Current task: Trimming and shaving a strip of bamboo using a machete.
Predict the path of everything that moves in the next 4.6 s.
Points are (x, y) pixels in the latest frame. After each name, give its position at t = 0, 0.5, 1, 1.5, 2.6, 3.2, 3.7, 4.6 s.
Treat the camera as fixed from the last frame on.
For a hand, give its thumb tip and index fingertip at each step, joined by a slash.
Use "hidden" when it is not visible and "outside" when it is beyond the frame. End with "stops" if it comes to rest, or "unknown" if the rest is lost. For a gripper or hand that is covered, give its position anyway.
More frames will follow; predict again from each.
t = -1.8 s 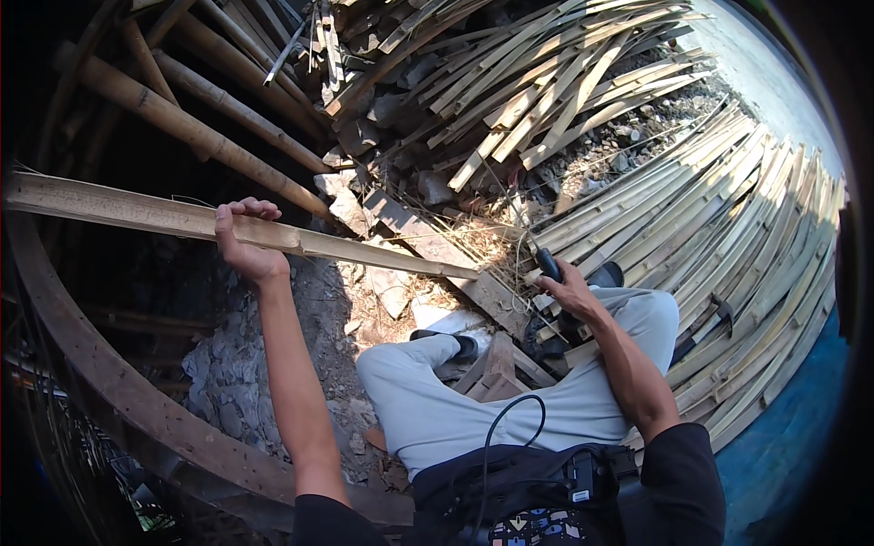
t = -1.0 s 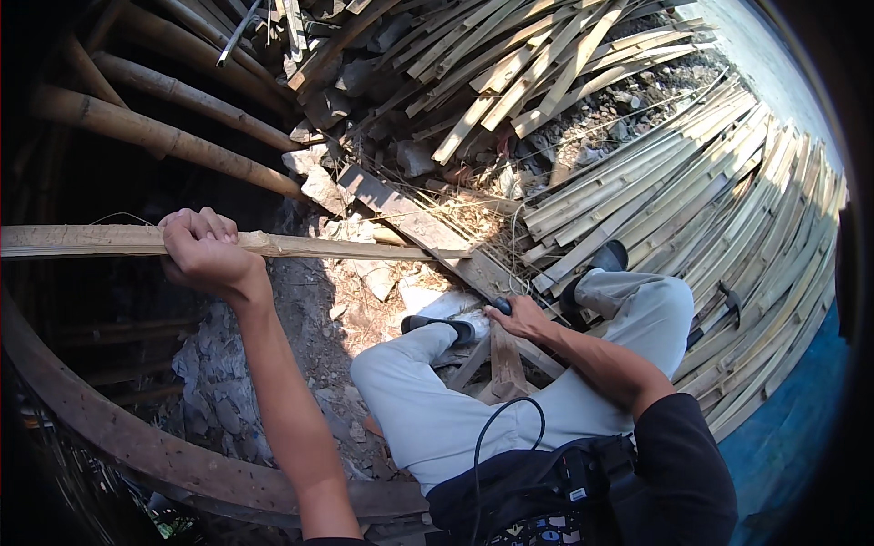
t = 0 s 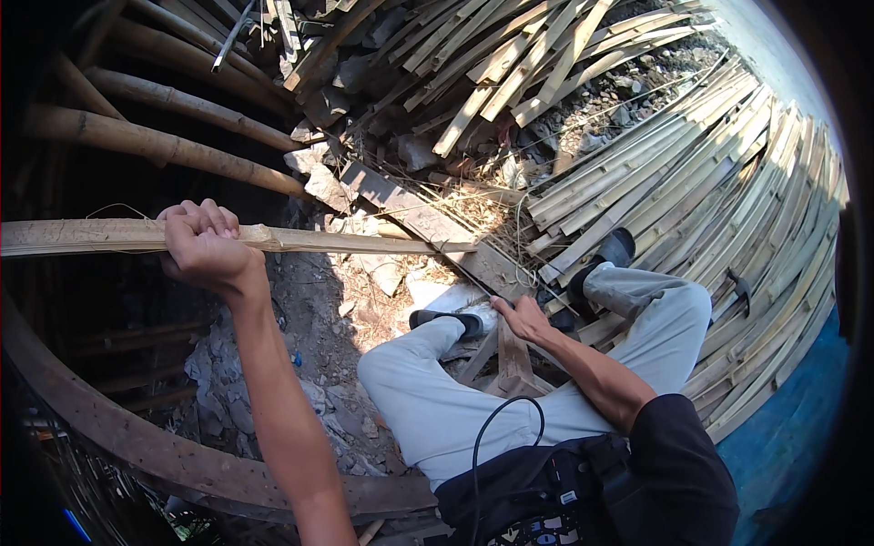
long split bamboo strip: (269, 239) (261, 255) (280, 237) (265, 246) (272, 271) (270, 278) (246, 279) (106, 199)
black-handled machete: (445, 258) (414, 216) (468, 273) (485, 278) (447, 275) (469, 269) (382, 248) (368, 265)
left hand: (189, 206)/(193, 218) (184, 229)/(184, 244) (201, 205)/(202, 223) (190, 220)/(188, 235) (178, 295)/(164, 290) (176, 292)/(165, 293) (189, 275)/(184, 278) (46, 115)/(68, 68)
right hand: (492, 296)/(516, 315) (472, 286)/(481, 300) (498, 297)/(516, 329) (514, 310)/(537, 310) (468, 298)/(489, 319) (485, 280)/(502, 303) (428, 294)/(451, 321) (482, 385)/(487, 405)

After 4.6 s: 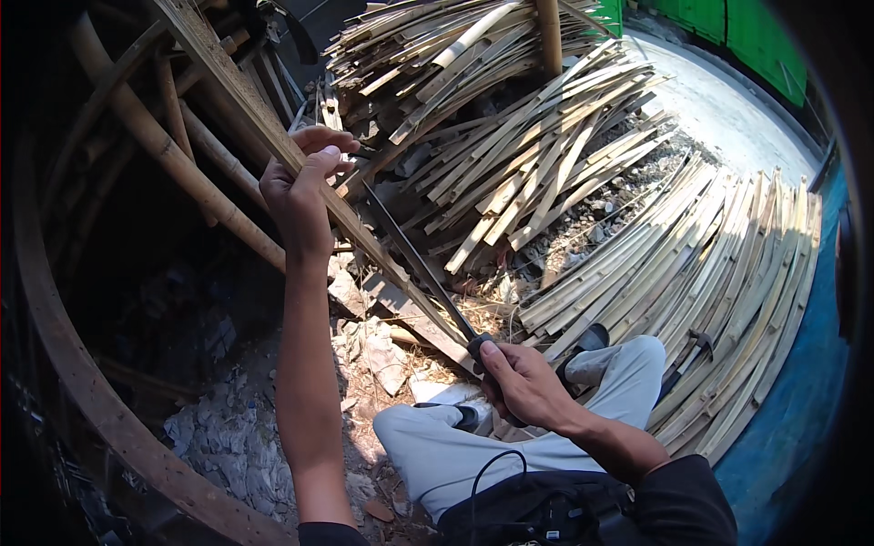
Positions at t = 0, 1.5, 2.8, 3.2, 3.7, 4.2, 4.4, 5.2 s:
long split bamboo strip: (330, 202) (347, 242) (339, 243) (334, 233) (346, 234) (334, 258) (340, 253) (346, 304)
black-handled machete: (430, 280) (403, 289) (395, 291) (425, 309) (422, 308) (427, 335) (402, 310) (404, 342)
left hand: (326, 145)/(319, 127) (314, 189)/(302, 190) (286, 175)/(278, 190) (287, 165)/(285, 182) (298, 161)/(294, 179) (285, 200)/(273, 206) (284, 190)/(274, 201) (206, 242)/(194, 242)
right hand: (484, 343)/(487, 374) (427, 335)/(441, 371) (439, 347)/(447, 395) (495, 366)/(505, 413) (479, 363)/(485, 404) (460, 379)/(479, 415) (454, 371)/(471, 412) (432, 382)/(448, 409)

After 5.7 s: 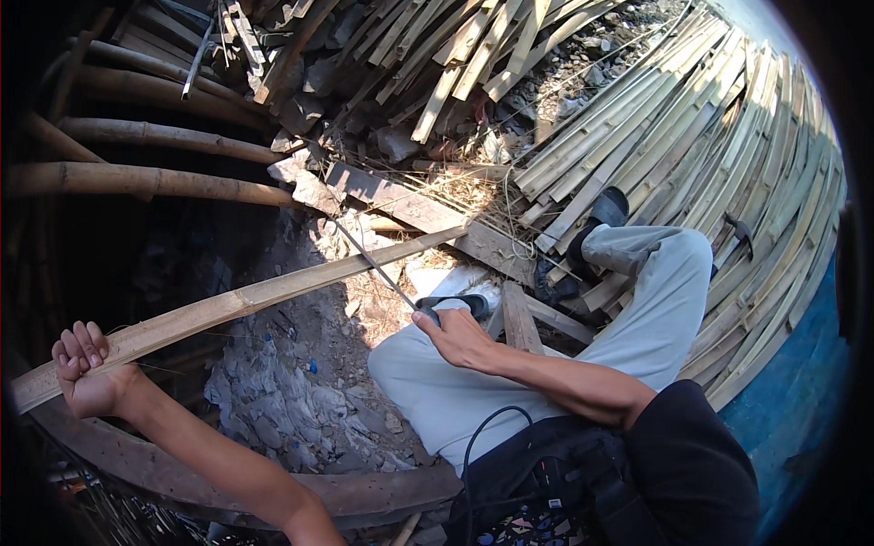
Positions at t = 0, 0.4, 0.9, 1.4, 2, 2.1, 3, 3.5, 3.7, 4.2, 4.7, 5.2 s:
long split bamboo strip: (242, 300) (239, 312) (237, 322) (238, 310) (40, 281) hidden (473, 136) (297, 340) (248, 356) (245, 307) (243, 275) (250, 254)
black-handled machete: (382, 273) (395, 263) (434, 265) (464, 253) (234, 111) (200, 90) (546, 132) (472, 248) (492, 271) (505, 235) (401, 214) (449, 240)
left hand: (75, 359)/(71, 366) (79, 377)/(74, 379) (74, 393)/(69, 393) (72, 378)/(68, 383) (58, 319)/(41, 251) (52, 292)/(34, 180) (316, 278)/(337, 248) (182, 397)/(207, 402) (149, 388)/(175, 398) (146, 305)/(175, 325) (138, 274)/(163, 299) (130, 258)/(149, 284)
right hand: (417, 318)/(445, 336) (426, 301)/(450, 321) (454, 293)/(475, 313) (479, 263)/(499, 287) (273, 298)/(293, 203) (238, 276)/(259, 185) (525, 75)/(524, 98) (433, 266)/(437, 276) (490, 290)/(499, 301) (523, 268)/(547, 284) (445, 252)/(463, 265) (478, 268)/(497, 281)

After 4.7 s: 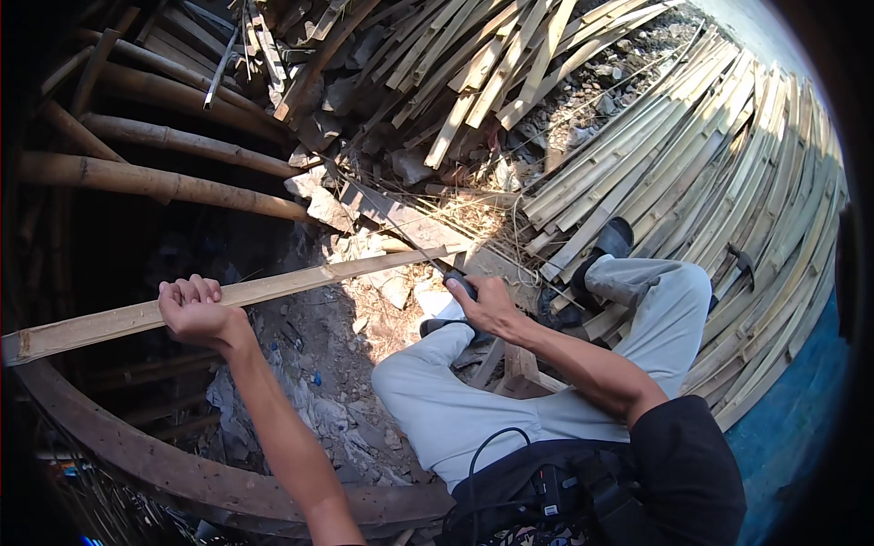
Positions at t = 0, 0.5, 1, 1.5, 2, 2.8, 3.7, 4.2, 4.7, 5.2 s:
long split bamboo strip: (259, 289) (267, 271) (268, 278) (271, 275) (274, 281) (277, 308) (277, 305) (279, 308) (278, 305) (280, 301)
black-handled machete: (410, 242) (456, 267) (431, 196) (457, 276) (477, 245) (477, 276) (461, 274) stops
left hand: (162, 279)/(184, 303) (155, 263)/(172, 289) (161, 266)/(179, 292) (162, 262)/(176, 290) (168, 272)/(183, 300) (169, 310)/(183, 334) (171, 314)/(173, 327) (168, 320)/(170, 341) (168, 317)/(170, 336) (168, 308)/(168, 328)
right hand: (449, 280)/(466, 293) (482, 296)/(501, 309) (460, 256)/(475, 264) (480, 311)/(496, 315) (509, 249)/(512, 248) (504, 291)/(506, 291) (478, 285)/(499, 303) (476, 283)/(498, 299) (472, 271)/(494, 287) (477, 277)/(496, 291)

